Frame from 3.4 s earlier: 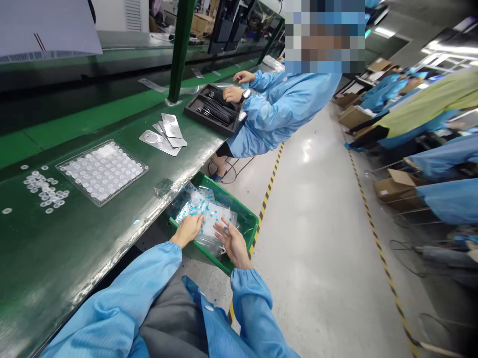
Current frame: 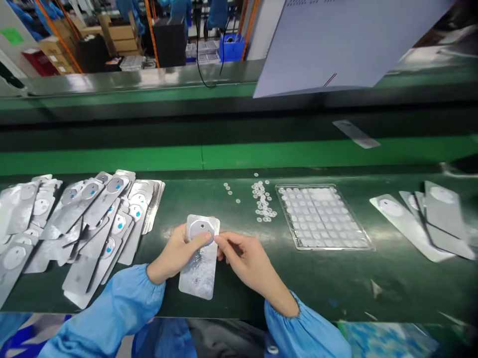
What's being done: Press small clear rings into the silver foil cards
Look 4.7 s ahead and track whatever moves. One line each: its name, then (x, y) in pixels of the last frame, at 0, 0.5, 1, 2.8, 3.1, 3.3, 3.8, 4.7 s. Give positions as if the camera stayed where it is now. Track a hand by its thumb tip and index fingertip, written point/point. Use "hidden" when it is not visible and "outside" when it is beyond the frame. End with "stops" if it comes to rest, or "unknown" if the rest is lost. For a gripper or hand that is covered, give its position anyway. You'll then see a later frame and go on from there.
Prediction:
silver foil card: (199, 257) (204, 268) (209, 276) (241, 260) hidden hidden hidden (429, 214)
silver foil card: hidden hidden hidden hidden hidden (94, 204) (98, 196) (215, 255)
left hand: (212, 233)/(212, 236) (212, 240)/(216, 229) (205, 240)/(216, 229) (262, 249)/(241, 222) (181, 230)/(178, 216) (105, 201)/(87, 182) (120, 181)/(105, 174) (229, 238)/(228, 244)
right hand: (216, 238)/(218, 257) (219, 247)/(208, 239) (215, 243)/(210, 242) (288, 273)/(275, 271) unknown

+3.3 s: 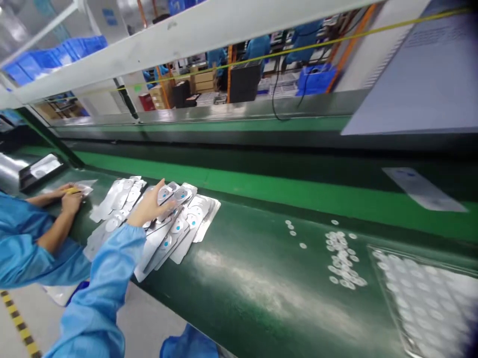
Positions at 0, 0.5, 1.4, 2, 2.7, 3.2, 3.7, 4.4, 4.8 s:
silver foil card: (169, 202) (175, 197) (274, 290) (269, 292) (270, 297) (264, 291) (265, 291) (270, 289) (279, 292)
small clear ring: hidden hidden hidden hidden hidden hidden (341, 274) (319, 289) (304, 299)
left hand: (177, 202)/(167, 185) (194, 190)/(183, 182) (293, 280)/(289, 287) (273, 268)/(279, 276) (275, 271)/(278, 280) (283, 267)/(280, 262) (283, 266)/(276, 258) (282, 272)/(259, 236) (300, 308)/(310, 300)

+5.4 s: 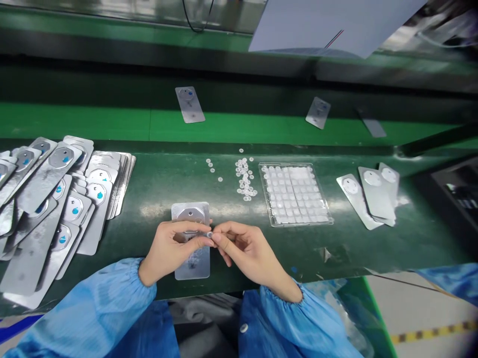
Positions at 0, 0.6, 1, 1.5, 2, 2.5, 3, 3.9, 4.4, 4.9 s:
silver foil card: (191, 241) (193, 246) (195, 245) (195, 246) (195, 250) (199, 122) (174, 100) stops
silver foil card: (190, 104) (190, 104) (190, 104) (190, 104) (190, 104) (123, 90) (140, 84) (185, 232) (187, 231) (193, 231)
small clear ring: (210, 235) (212, 231) (208, 228) (206, 225) (206, 228) hidden hidden hidden hidden hidden
left hand: (214, 239)/(212, 233) (209, 236)/(210, 231) (204, 236)/(182, 189) (205, 238)/(185, 190) (206, 231)/(200, 210) (150, 112)/(133, 96) (170, 118)/(166, 118) (196, 214)/(205, 204) (187, 206)/(203, 201) (187, 203)/(199, 200)
right hand: (209, 240)/(212, 244) (211, 234)/(214, 241) (208, 228)/(209, 237) (207, 225)/(207, 234) (204, 226)/(218, 238) (194, 114)/(200, 142) (186, 149)/(186, 156) (205, 220)/(195, 213) (207, 223)/(200, 224) (381, 290)/(375, 292)

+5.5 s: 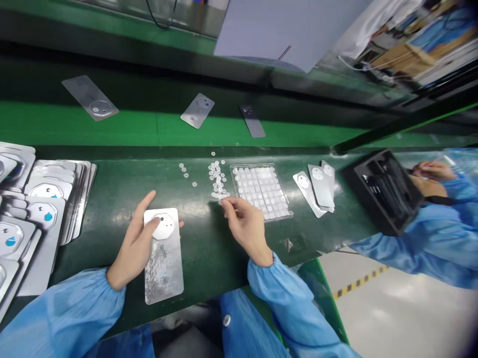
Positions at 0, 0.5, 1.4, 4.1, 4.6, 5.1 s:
silver foil card: (163, 256) (157, 258) (158, 255) outside stops
silver foil card: (197, 110) (197, 110) (197, 110) (107, 98) (166, 244) (164, 248)
small clear ring: (221, 202) (181, 229) (177, 235) hidden hidden hidden
left hand: (161, 214)/(158, 195) (181, 234)/(182, 227) (183, 238)/(179, 227) (133, 71)/(127, 76) (171, 218)/(170, 202) (175, 224)/(178, 208)
right hand: (223, 201)/(219, 206) (178, 229)/(181, 238) (175, 232)/(179, 242) (202, 218)/(187, 234) (173, 241)/(178, 259) (186, 229)/(169, 222)

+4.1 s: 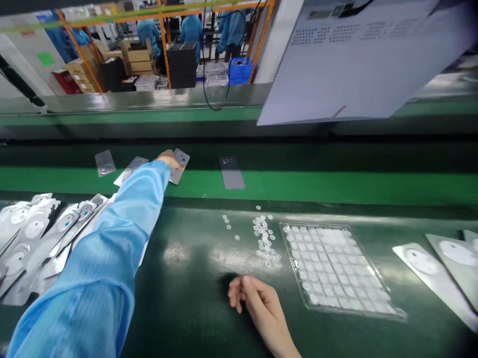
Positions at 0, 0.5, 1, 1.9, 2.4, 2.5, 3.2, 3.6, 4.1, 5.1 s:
silver foil card: (178, 166) (205, 293) (204, 298) (204, 294) (361, 326) (381, 320) outside stops
silver foil card: (232, 172) (232, 172) (232, 172) (232, 172) (232, 172) (232, 172) (208, 221) (203, 297) (207, 310) (213, 306)
left hand: (196, 150)/(192, 151) (212, 269)/(213, 251) (216, 276)/(221, 259) (214, 271)/(215, 256) (332, 291)/(307, 243) (262, 210)/(248, 179) (207, 214)/(209, 203) (215, 274)/(214, 249) (209, 271)/(211, 248) (213, 286)/(220, 258)
right hand: (243, 278)/(227, 291) (213, 294)/(216, 317) (226, 285)/(211, 272) outside (387, 340)/(375, 325) unknown

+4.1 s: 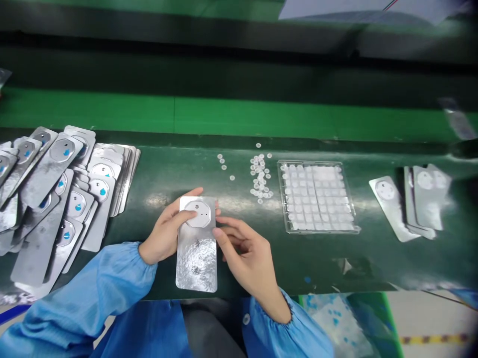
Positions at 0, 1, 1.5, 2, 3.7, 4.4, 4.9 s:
silver foil card: (197, 244) (202, 238) hidden hidden (429, 207) (429, 207) hidden
silver foil card: (49, 170) (49, 170) (45, 181) (26, 170) (199, 242) (205, 241) hidden
silver foil card: (82, 142) (82, 142) (82, 142) (82, 142) (82, 142) (82, 142) (69, 153)
left hand: (201, 212)/(202, 190) (207, 225)/(215, 197) (70, 168)/(43, 142) (48, 142)/(50, 152) (198, 212)/(203, 232) (229, 218)/(220, 218) (89, 153)/(50, 119)
right hand: (216, 231)/(213, 221) (225, 233)/(220, 230) unknown

